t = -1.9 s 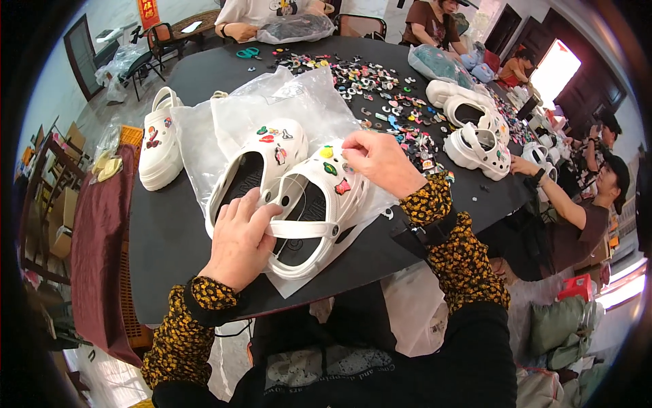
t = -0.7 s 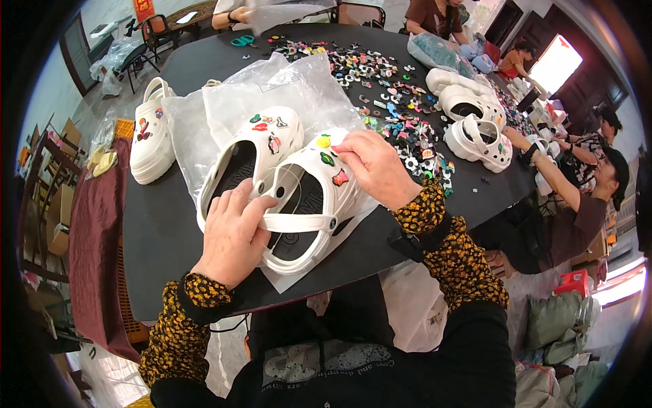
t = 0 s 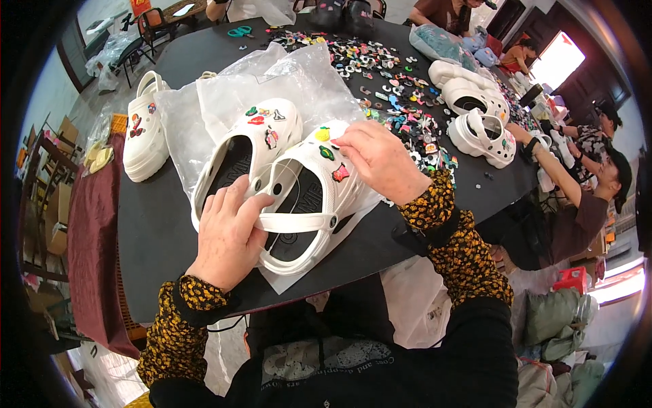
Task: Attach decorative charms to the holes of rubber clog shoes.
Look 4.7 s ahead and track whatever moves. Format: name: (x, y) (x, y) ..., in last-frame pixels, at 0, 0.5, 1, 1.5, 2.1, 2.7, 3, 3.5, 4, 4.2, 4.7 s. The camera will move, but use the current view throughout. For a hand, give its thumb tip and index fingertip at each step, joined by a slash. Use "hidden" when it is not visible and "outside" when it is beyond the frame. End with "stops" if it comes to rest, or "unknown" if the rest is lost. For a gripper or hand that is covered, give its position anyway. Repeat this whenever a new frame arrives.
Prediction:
white clog with pineapple, green and pink charms: (312, 196) (311, 196) (313, 193) (311, 195) (310, 192) (299, 212) (297, 207) (309, 200) (312, 205) (315, 207) (313, 210)
white clog with red, green and cartoon charms: (247, 155) (247, 155) (247, 155) (247, 155) (247, 155) (246, 157) (250, 169) stops
pink, yellow and blue charm: hidden hidden hidden hidden hidden hidden hidden (395, 171) (351, 173) (345, 168) (324, 161)
left hand: (253, 222)/(265, 198) (253, 223)/(268, 198) (252, 229)/(267, 200) (256, 230)/(268, 204) (255, 225)/(268, 199) (226, 214)/(242, 204) (212, 223)/(250, 186) (302, 201)/(276, 192) (309, 227)/(301, 225) (316, 233)/(308, 232) (322, 239)/(315, 239)
right hand: (346, 149)/(344, 144) (346, 153)/(340, 145) (351, 166)/(332, 150) (342, 176)/(329, 157) (333, 177)/(330, 159) (334, 163)/(331, 151) (348, 147)/(347, 145) (402, 170)/(394, 167) (366, 175)/(359, 167) (358, 168)/(352, 157) (342, 163)/(335, 155)

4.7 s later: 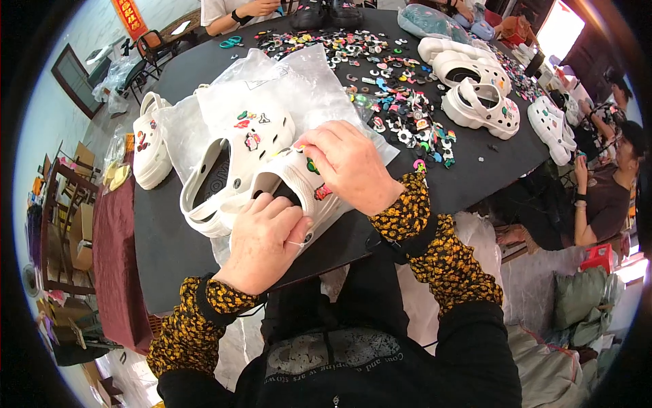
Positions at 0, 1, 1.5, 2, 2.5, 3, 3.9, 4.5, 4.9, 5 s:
pink, yellow and blue charm: (297, 149) (316, 145) (311, 146) (301, 150) (295, 146) (293, 151) (283, 163) (293, 145) (290, 151) (290, 152)
right hand: (316, 148)/(307, 142) (329, 148)/(321, 138) (324, 152)/(316, 145) (316, 148)/(312, 147) (309, 147)/(307, 147) (317, 162)/(299, 154) (302, 173)/(293, 164) (302, 142)/(300, 140) (301, 152)/(297, 149) (304, 157)/(297, 155)

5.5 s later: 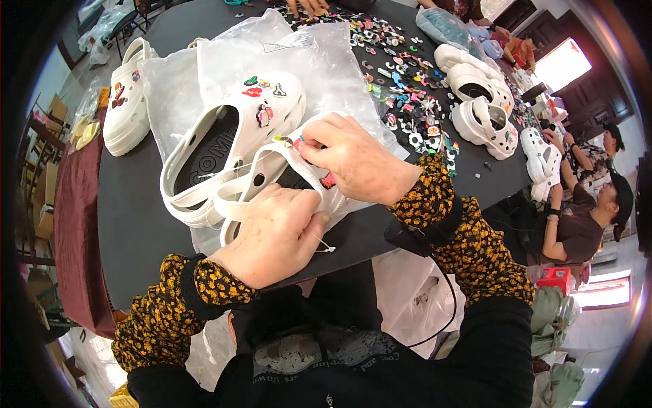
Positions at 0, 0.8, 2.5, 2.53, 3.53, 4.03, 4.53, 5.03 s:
white clog with pineapple, green and pink charms: (291, 188) (300, 182) (309, 177) (307, 176) (304, 188) stops
white clog with red, green and cartoon charms: (230, 141) (230, 141) (230, 141) (230, 141) (238, 121) (237, 123) (232, 129) (233, 127)
pink, yellow and blue charm: (300, 143) (314, 128) stops
left hand: (320, 220)/(308, 218) (313, 209)/(296, 210) (306, 203)/(288, 205) (304, 204)/(286, 206) (238, 116)/(230, 128) (239, 116)/(232, 132) (242, 120)/(239, 129) (247, 119)/(238, 138)
right hand: (325, 165)/(303, 150) (317, 137)/(311, 129) (373, 117)/(360, 105) (384, 116)/(373, 105) (414, 129)/(409, 123) (414, 129)/(412, 125) (404, 137)/(400, 129) (394, 153)/(394, 146)

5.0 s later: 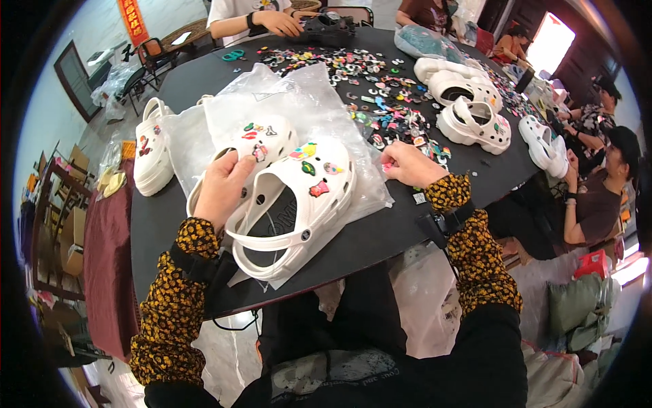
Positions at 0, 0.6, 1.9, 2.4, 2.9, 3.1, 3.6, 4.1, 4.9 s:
white clog with red, green and cartoon charms: (242, 166) (244, 165) (244, 168) (240, 171) (240, 171) (243, 171) (267, 190) stops
small pink charm: (387, 165) (393, 148) (257, 121) (256, 123) (257, 124) (260, 125) (276, 146) (285, 144) (290, 135)
left hand: (252, 158)/(247, 174) (261, 164)/(250, 180) (273, 182)/(265, 182) (277, 185)/(270, 176) (279, 184)/(272, 175) (281, 183)/(277, 178) (275, 161)/(278, 182) (287, 173)/(289, 191) (296, 180)/(293, 199)
right hand: (389, 171)/(388, 164) (394, 155)/(390, 146) (266, 118)/(263, 115) (265, 118)/(259, 118) (265, 118)/(263, 118) (268, 119)/(265, 119) (280, 141)/(277, 138) (289, 142)/(286, 138) (296, 133)/(291, 130)

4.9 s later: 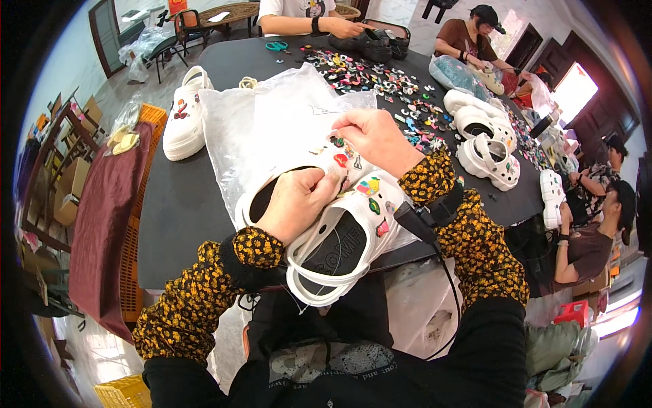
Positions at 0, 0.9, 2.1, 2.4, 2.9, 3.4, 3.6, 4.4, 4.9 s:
white clog with red, green and cartoon charms: (304, 181) (300, 183) (297, 193) (298, 186) (300, 176) stops
small pink charm: (334, 135) (327, 152) hidden hidden (329, 140) (331, 148) stops
left hand: (336, 176)/(326, 193) (333, 178)/(322, 197) (323, 173)/(318, 191) (323, 167)/(317, 184) (324, 179)/(309, 188) (329, 185)/(314, 201) (326, 168)/(318, 194) (317, 167)/(319, 186) (320, 169)/(320, 192)
right hand: (340, 134)/(336, 130) (339, 155)/(327, 151) (333, 169)/(325, 165) (328, 154)/(318, 152) (346, 147)/(327, 138) (346, 155)/(332, 150) (346, 157)/(333, 152) (350, 168)/(332, 158) (355, 165)/(338, 151)

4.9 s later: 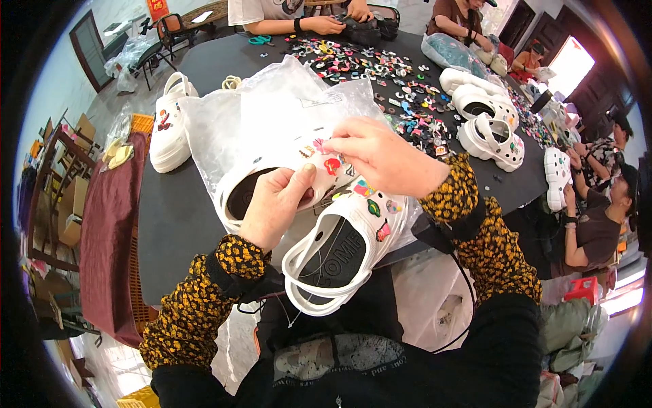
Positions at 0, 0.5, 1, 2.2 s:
white clog with pineapple, green and pink charms: (347, 240) (349, 239) (336, 233) (425, 145)
white clog with red, green and cartoon charms: (286, 178) (296, 159) (291, 158) (387, 91)
small pink charm: (321, 146) (319, 124) (319, 124) hidden
left hand: (310, 167)/(312, 191) (291, 186)/(288, 182) (230, 168)/(236, 156) (240, 186)/(249, 188)
right hand: (347, 159)/(327, 146) (333, 234)/(337, 210) (308, 193)/(288, 166) (451, 90)/(450, 81)

